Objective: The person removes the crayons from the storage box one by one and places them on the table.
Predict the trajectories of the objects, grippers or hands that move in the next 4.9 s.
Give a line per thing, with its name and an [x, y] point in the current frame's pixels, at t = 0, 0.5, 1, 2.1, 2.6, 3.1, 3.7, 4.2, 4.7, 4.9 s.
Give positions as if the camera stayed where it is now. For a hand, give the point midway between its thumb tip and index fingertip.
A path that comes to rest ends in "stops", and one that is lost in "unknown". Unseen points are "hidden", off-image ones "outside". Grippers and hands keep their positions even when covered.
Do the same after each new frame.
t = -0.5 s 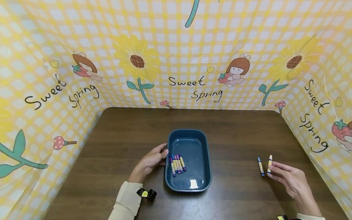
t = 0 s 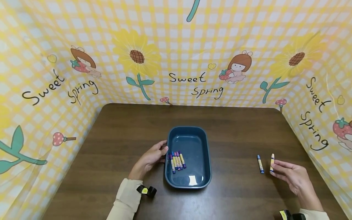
peach crayon: [272, 163] [271, 163] [267, 165] [265, 167] stops
right hand: [265, 163] [263, 163] [258, 166] [257, 167] [256, 167] [257, 167] [257, 167] [261, 166] [261, 163] [260, 162]

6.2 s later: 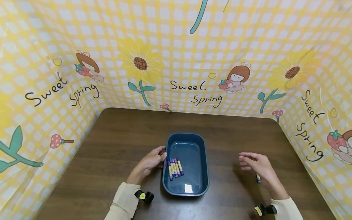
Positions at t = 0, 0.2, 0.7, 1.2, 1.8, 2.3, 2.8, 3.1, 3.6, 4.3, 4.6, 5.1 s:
right hand: [232, 155] [228, 154] [217, 151] [206, 149] [191, 150] [180, 153] [174, 156] [173, 157] [174, 159] [173, 163] [173, 163] [175, 166]

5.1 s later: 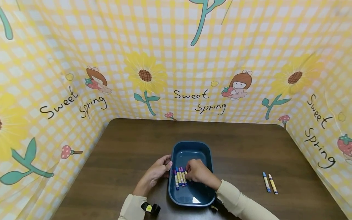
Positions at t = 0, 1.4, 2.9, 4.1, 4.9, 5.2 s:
dark purple crayon: [186, 175] [190, 169] [223, 161] [249, 165] [265, 169] [270, 171]
right hand: [180, 174] [182, 165] [216, 156] [241, 160] [259, 165] [264, 167]

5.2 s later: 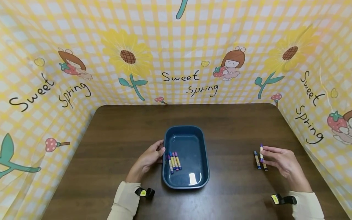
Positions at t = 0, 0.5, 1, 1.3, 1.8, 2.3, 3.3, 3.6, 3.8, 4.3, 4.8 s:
dark purple crayon: [261, 153] [265, 156] [264, 159] [265, 159] [265, 160] [265, 162] [266, 165] stops
right hand: [255, 149] [258, 153] [257, 156] [258, 157] [257, 158] [260, 160] [259, 161] [259, 161] [261, 159] [258, 153] [237, 143]

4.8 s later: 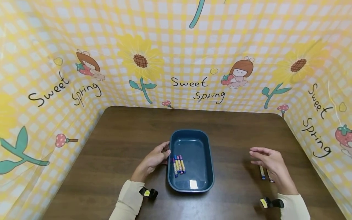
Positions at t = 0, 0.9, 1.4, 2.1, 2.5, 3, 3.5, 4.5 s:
right hand: [243, 150] [214, 142] [197, 141] [181, 152] [178, 155] [176, 160] [176, 163] [178, 164]

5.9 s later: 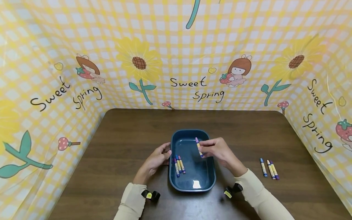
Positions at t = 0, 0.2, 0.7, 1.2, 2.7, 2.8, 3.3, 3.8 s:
pink-purple crayon: [199, 147] [204, 146] [215, 146] [228, 149] [255, 162] [256, 162] [253, 164] [252, 164]
right hand: [192, 145] [197, 144] [208, 144] [220, 146] [246, 160] [246, 160] [246, 162] [245, 164]

